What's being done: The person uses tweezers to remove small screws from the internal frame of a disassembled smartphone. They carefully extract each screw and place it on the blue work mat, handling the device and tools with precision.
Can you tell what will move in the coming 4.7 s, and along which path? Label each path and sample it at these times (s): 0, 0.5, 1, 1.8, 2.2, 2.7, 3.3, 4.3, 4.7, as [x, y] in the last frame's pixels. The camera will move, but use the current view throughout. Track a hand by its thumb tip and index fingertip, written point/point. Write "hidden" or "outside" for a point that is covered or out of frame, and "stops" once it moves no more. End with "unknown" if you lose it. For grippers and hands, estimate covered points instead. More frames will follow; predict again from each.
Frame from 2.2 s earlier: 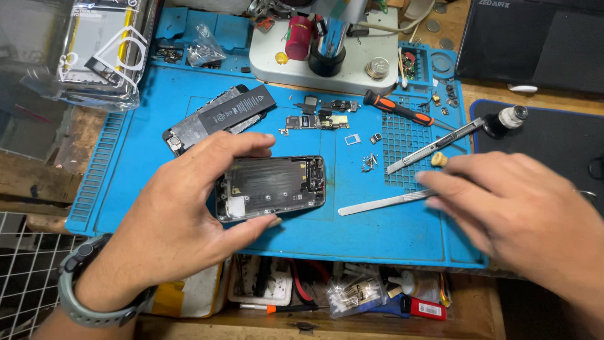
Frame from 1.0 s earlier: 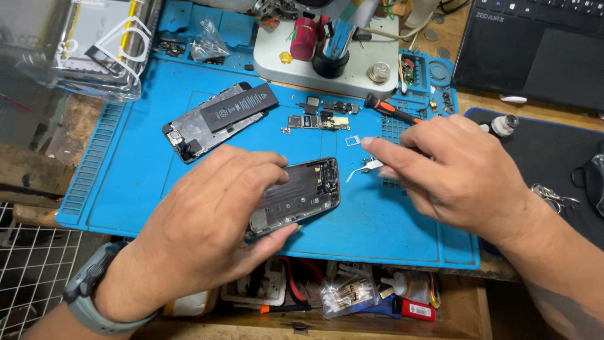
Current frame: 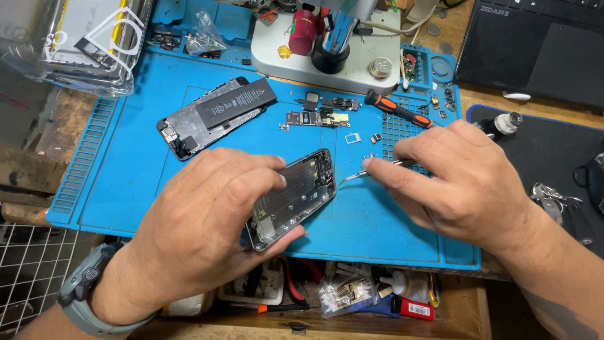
smartphone rear housing frame: [291, 198] [291, 199] [289, 197] [290, 195] [287, 183] [288, 183] [289, 183] [286, 190] [285, 191]
left hand: [297, 230]/[280, 178] [297, 230]/[280, 178] [295, 229]/[277, 175] [293, 226]/[278, 172] [282, 211]/[273, 155] [282, 213]/[278, 161] [284, 212]/[278, 159] [289, 224]/[276, 161] [290, 225]/[276, 161]
right hand: [386, 181]/[371, 165] [382, 176]/[368, 160] [386, 176]/[372, 159] [381, 187]/[370, 170] [393, 176]/[388, 155] [390, 177]/[372, 161] stops

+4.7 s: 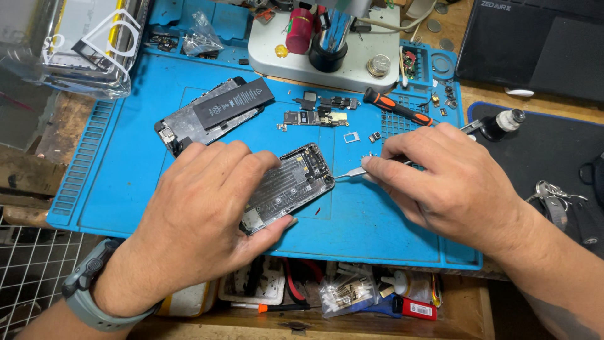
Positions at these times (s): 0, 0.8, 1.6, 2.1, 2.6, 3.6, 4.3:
left hand: [288, 223]/[274, 160] [288, 225]/[271, 176] [288, 225]/[272, 179] stops

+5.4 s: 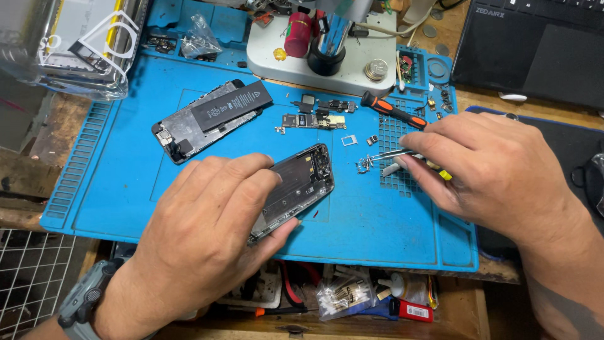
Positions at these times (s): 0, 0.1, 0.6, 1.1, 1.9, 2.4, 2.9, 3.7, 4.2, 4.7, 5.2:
smartphone rear housing frame: [288, 193] [287, 193] [289, 193] [290, 197] [291, 202] [300, 214] [291, 205] [287, 210] [290, 210] [294, 210] [301, 210]
curved metal tweezers: [411, 151] [413, 149] [375, 171] [364, 162] [366, 164] [365, 168] [365, 164] [392, 217] [397, 221] stops
black precision screwdriver with yellow cap: [467, 194] [467, 194] [467, 194] [467, 194] [467, 194] [467, 194] [467, 194] [467, 194] [467, 194] [471, 188] [504, 136]
left hand: [289, 224]/[272, 172] [292, 224]/[274, 173] [312, 236]/[267, 163] [314, 234]/[270, 168] [313, 233]/[280, 173] [315, 244]/[301, 206] [317, 238]/[284, 177] [311, 243]/[282, 177] [307, 252]/[283, 165] [313, 261]/[292, 169] [311, 257]/[288, 155]
right hand: [406, 160]/[413, 144] [406, 160]/[414, 143] [371, 176]/[370, 160] [363, 169]/[364, 154] [366, 170]/[369, 156] [359, 179]/[362, 163] [359, 174]/[362, 157] [391, 228]/[386, 216] [441, 160]/[439, 141] [450, 191]/[467, 181] [478, 145]/[494, 125]

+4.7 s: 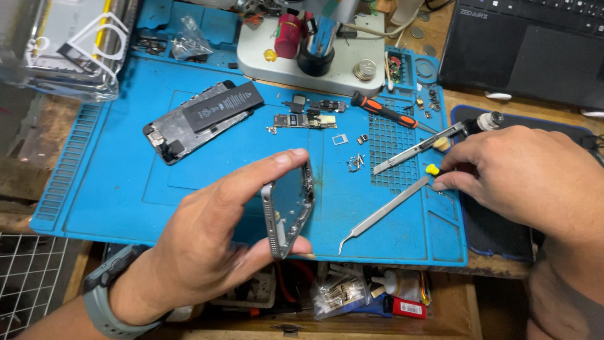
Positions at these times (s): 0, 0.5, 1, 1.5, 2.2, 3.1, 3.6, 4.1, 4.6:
smartphone rear housing frame: [289, 205] [295, 204] [306, 205] [306, 209] [306, 207] [303, 194] stops
black precision screwdriver with yellow cap: [457, 183] [486, 133] [367, 210] [360, 214] hidden [345, 212] hidden hidden hidden
left hand: [307, 254]/[286, 164] [305, 251]/[283, 151] [315, 257]/[294, 138] [313, 257]/[300, 145] [315, 256]/[300, 142] [317, 245]/[300, 137] stops
right hand: [437, 187]/[453, 177] [462, 142]/[477, 123] [352, 222]/[363, 189] [338, 228]/[344, 196] [332, 239]/[332, 211] [331, 216]/[313, 185] [338, 222]/[322, 196] [330, 231]/[323, 197] [330, 227]/[318, 203]

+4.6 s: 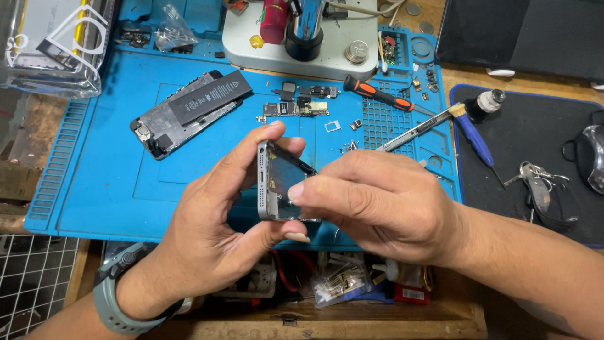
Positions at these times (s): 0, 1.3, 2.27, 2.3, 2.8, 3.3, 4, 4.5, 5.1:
smartphone rear housing frame: [286, 182] [296, 212] [289, 200] stops
left hand: [302, 231]/[277, 125] [311, 261]/[290, 153] [305, 246]/[285, 142] [304, 246]/[284, 143] [302, 241]/[283, 143] [297, 234]/[281, 137] [294, 236]/[280, 141] [305, 241]/[286, 141] [304, 245]/[284, 144]
right hand: [315, 215]/[297, 190] [334, 215]/[345, 189] [329, 226]/[289, 209] [328, 226]/[289, 210] [333, 231]/[285, 218] [339, 227]/[284, 214] [334, 227]/[287, 221] [330, 221]/[291, 205] [328, 220]/[297, 208]

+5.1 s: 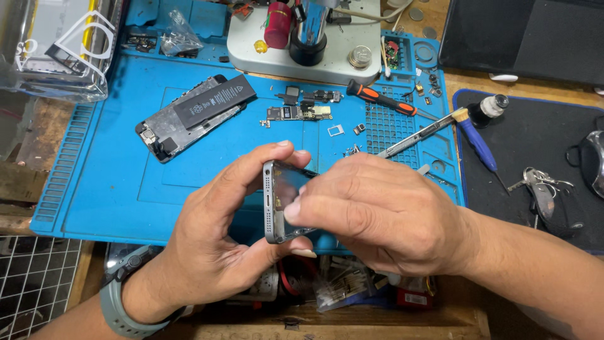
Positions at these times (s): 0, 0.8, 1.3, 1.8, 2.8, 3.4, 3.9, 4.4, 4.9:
smartphone rear housing frame: [291, 201] [290, 203] [290, 203] [292, 205] [284, 189] [275, 185] [263, 178] stops
curved metal tweezers: [385, 202] [385, 202] [385, 202] [385, 202] [385, 202] [385, 202] [385, 202] [377, 214] [363, 166]
black precision screwdriver with yellow cap: hidden hidden hidden [351, 199] [401, 97] [396, 103] [415, 166] [411, 144] hidden
left hand: [305, 248]/[285, 146] [305, 247]/[285, 147] [307, 250]/[284, 147] [308, 253]/[285, 148] [302, 229]/[275, 150] [290, 224]/[258, 147] [259, 210]/[247, 130] [253, 209]/[252, 144] [253, 207]/[251, 147]
right hand: [330, 223]/[297, 211] [330, 227]/[301, 212] [323, 220]/[304, 198] [337, 211]/[328, 180] [397, 102]/[393, 87] [389, 108]/[390, 96] [406, 183]/[401, 158] [378, 219]/[387, 207] [356, 162]/[337, 135]

